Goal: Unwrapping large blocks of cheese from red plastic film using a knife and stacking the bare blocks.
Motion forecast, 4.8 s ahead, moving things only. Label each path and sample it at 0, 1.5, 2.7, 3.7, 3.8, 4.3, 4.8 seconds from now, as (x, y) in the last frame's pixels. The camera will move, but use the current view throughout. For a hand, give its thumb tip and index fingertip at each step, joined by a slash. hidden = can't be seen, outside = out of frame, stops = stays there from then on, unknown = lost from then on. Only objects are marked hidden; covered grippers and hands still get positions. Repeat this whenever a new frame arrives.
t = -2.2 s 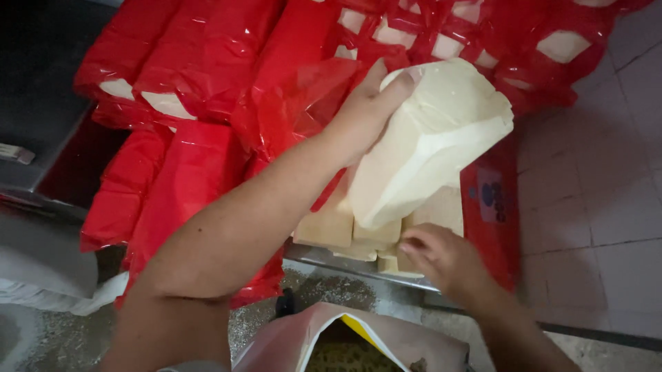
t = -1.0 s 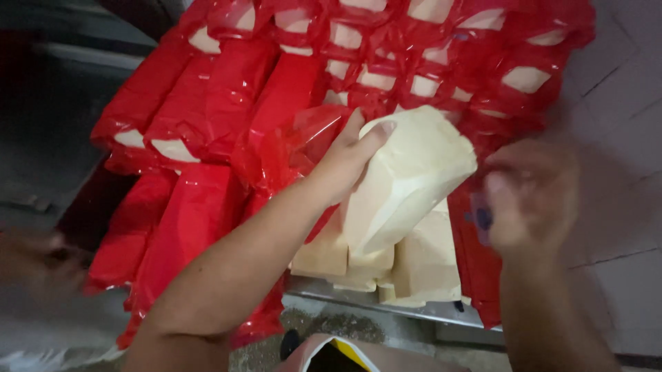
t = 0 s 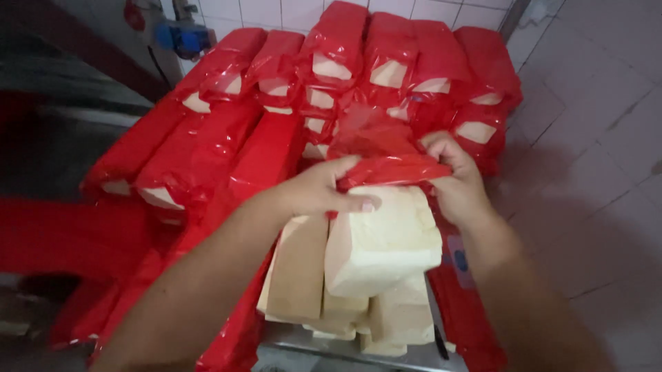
pale cheese block: (383, 240) (368, 241) (366, 244) (368, 232) (367, 230) (365, 228) (207, 329)
red plastic bag: (378, 150) (367, 170) (376, 214) (372, 212) (374, 217) (373, 214) (213, 319)
left hand: (373, 210)/(379, 178) (324, 245)/(328, 237) (326, 288)/(320, 245) (370, 239)/(336, 181) (373, 249)/(336, 184) (340, 269)/(311, 211) (201, 363)/(177, 320)
right hand: (410, 166)/(429, 163) (409, 240)/(403, 234) (389, 285)/(381, 247) (384, 234)/(389, 193) (382, 239)/(389, 202) (375, 267)/(373, 238) (204, 364)/(193, 352)

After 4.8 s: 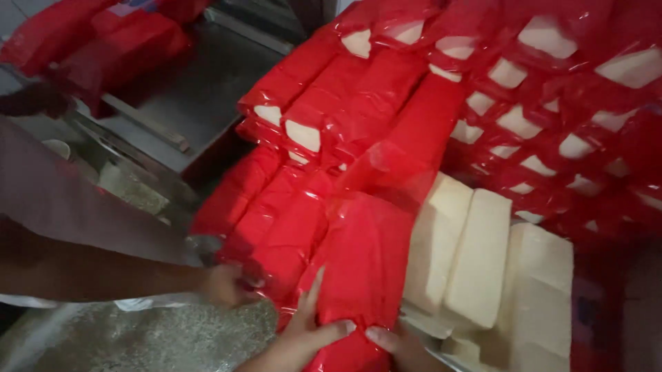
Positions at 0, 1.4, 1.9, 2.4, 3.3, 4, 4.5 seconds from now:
pale cheese block: (360, 289) (341, 259) stops
red plastic bag: (360, 279) (340, 263) stops
red plastic bag: (600, 325) (600, 325) (659, 336) outside outside outside outside
left hand: (351, 320)/(323, 263) (280, 231)/(264, 222) unknown
right hand: (364, 327)/(344, 306) outside outside/(582, 371) (634, 361)/(629, 356) outside outside outside/(565, 360)

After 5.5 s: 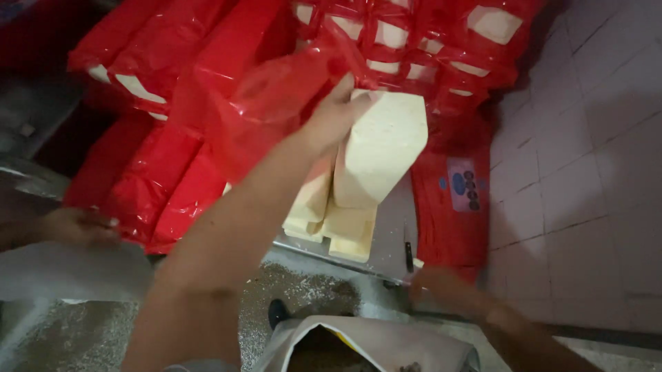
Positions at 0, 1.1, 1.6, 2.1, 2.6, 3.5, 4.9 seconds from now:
pale cheese block: (380, 145) (378, 172) (391, 168) (389, 168) (394, 167) (452, 193) (418, 195)
red plastic bag: (274, 103) (275, 142) (279, 141) (276, 144) (282, 134) (327, 128) (313, 136)
left hand: (379, 93)/(373, 76) (369, 114)/(345, 102) (369, 121)/(356, 107) (364, 117)/(347, 105) (388, 113)/(365, 96) (467, 153)/(471, 117) (370, 198)/(376, 156)
right hand: (416, 279)/(400, 279) (427, 185)/(429, 157) (434, 177)/(431, 162) (436, 212)/(436, 193) (421, 249)/(431, 267) (426, 268)/(427, 244) (402, 224)/(433, 181)

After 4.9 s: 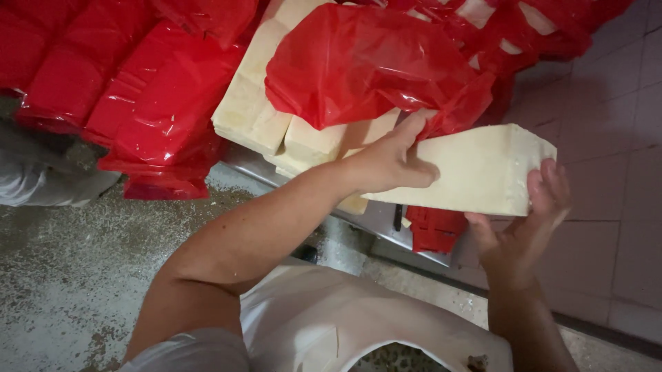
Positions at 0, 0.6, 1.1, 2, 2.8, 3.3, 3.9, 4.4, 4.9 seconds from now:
pale cheese block: (465, 170) (465, 169) (434, 156) (372, 183) (371, 186) (377, 183) stops
red plastic bag: (372, 70) (368, 68) (390, 53) (400, 69) (402, 71) (405, 69) stops
left hand: (434, 173)/(445, 117) (442, 142)/(438, 110) (439, 131)/(421, 69) (344, 115)/(339, 77) (350, 123)/(348, 82) (355, 118)/(351, 77) (356, 119)/(353, 79) (349, 119)/(345, 78) (360, 115)/(356, 76)
right hand: (469, 214)/(535, 175) (461, 209)/(527, 173) (496, 215)/(539, 177) (410, 226)/(434, 176) (424, 209)/(417, 206) (434, 206)/(421, 197) (440, 209)/(424, 212) (434, 219)/(424, 209) (404, 241)/(414, 239)

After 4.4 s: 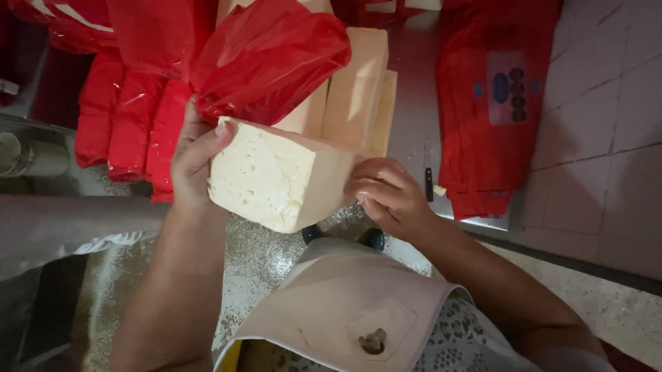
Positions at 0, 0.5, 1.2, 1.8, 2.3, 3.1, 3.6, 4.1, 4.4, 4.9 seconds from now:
pale cheese block: (281, 175) (283, 174) (307, 149) (334, 152) (362, 145) (357, 137) (366, 159) (380, 176) (367, 153) (383, 137)
red plastic bag: (269, 62) (267, 61) (256, 51) (325, 40) (358, 85) (370, 93) (386, 130) (395, 163) (380, 139) (394, 120)
left hand: (225, 127)/(211, 92) (228, 122)/(215, 87) (252, 112)/(230, 88) (310, 115)/(299, 72) (329, 176)/(300, 120) (327, 212)/(308, 182) (361, 232)/(293, 148) (357, 235)/(333, 166) (353, 219)/(326, 163) (334, 215)/(284, 131)
right hand: (363, 196)/(348, 188) (368, 220)/(379, 216) (371, 203)/(370, 158) (417, 33)/(425, 3) (384, 179)/(401, 133) (378, 191)/(377, 155) (432, 183)/(446, 139) (489, 224)/(496, 198) (476, 245)/(478, 222) (434, 221)/(429, 202)

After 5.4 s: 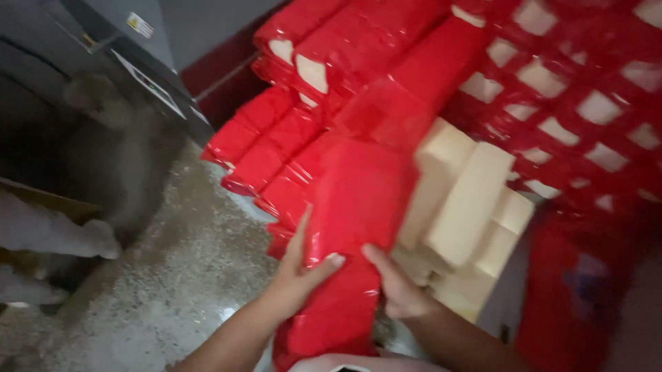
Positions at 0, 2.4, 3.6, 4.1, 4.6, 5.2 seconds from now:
pale cheese block: (346, 243) (287, 152) stops
red plastic bag: (346, 243) (281, 158) stops
red plastic bag: (574, 289) (591, 310) (517, 353) (393, 326) (283, 278) (286, 247)
left hand: (341, 259)/(313, 208) (342, 339)/(342, 314) outside (375, 327)/(392, 322) (319, 324)/(311, 312) (311, 276)/(302, 269)
right hand: (365, 252)/(343, 249) (642, 343)/(640, 347) outside/(566, 361) (477, 315)/(472, 312) (508, 163)/(506, 166) (507, 163)/(507, 165)

